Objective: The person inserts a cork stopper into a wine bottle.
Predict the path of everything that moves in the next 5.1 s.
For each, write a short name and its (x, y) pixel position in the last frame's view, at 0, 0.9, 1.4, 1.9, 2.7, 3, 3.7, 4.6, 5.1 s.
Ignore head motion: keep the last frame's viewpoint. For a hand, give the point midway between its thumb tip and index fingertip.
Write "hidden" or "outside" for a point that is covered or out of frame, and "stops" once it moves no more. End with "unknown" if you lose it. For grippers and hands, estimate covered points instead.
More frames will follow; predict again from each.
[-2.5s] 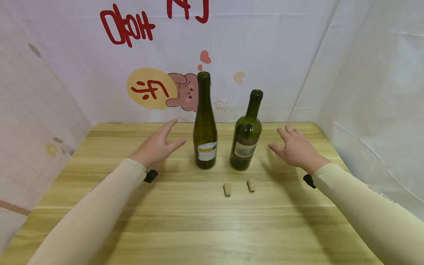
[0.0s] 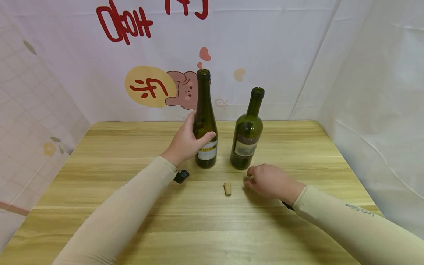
tan cork stopper: (250, 182) (250, 182) (249, 173) (238, 146) (223, 83) (217, 68) (205, 63) (202, 64) (202, 67)
right hand: (248, 181) (252, 184) (247, 173) (238, 149) (222, 82) (215, 67) (202, 60) (198, 63) (197, 66)

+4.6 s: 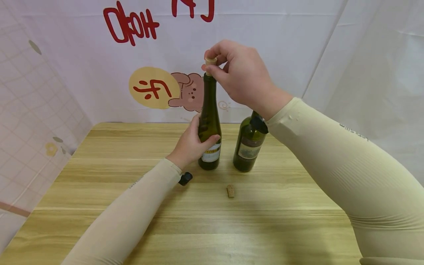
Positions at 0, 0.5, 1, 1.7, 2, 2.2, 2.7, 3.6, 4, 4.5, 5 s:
right hand: (206, 65) (205, 68) (206, 72) (205, 71) (205, 71) (206, 71) (205, 71) (206, 71) (208, 71) stops

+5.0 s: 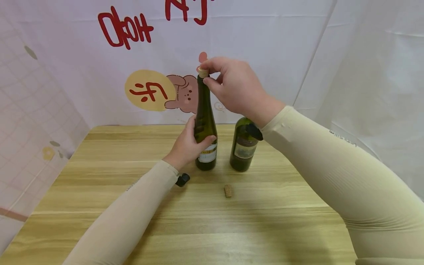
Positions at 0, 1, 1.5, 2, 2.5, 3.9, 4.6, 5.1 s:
left hand: (210, 125) (210, 124) (208, 123) (204, 126) (235, 134) (251, 122) stops
right hand: (202, 75) (223, 80) (236, 98) (251, 115) (251, 144) (240, 181) (236, 187) (232, 190)

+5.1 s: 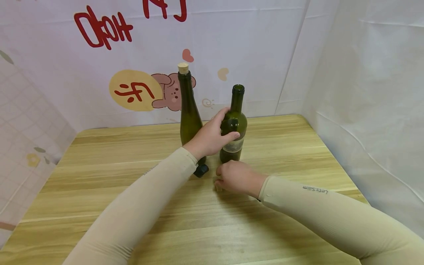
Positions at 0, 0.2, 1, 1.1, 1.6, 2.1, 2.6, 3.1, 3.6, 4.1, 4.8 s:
tan cork stopper: (218, 185) (218, 184) (217, 184) (217, 184) (217, 182) (218, 181) (224, 173) (236, 168) (251, 155) (261, 135) (263, 103)
right hand: (221, 185) (220, 186) (219, 188) (219, 187) (221, 186) (222, 186) (226, 178) (237, 172) (254, 158) (264, 137) (264, 102)

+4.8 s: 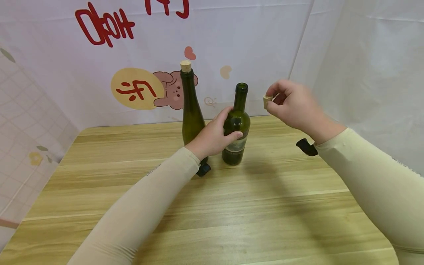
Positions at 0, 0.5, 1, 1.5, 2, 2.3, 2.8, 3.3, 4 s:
tan cork stopper: (268, 102) (257, 77) (252, 75) (245, 78) (243, 78) stops
right hand: (268, 101) (259, 77) (253, 74) (246, 76) (244, 77) (244, 77) (244, 79) stops

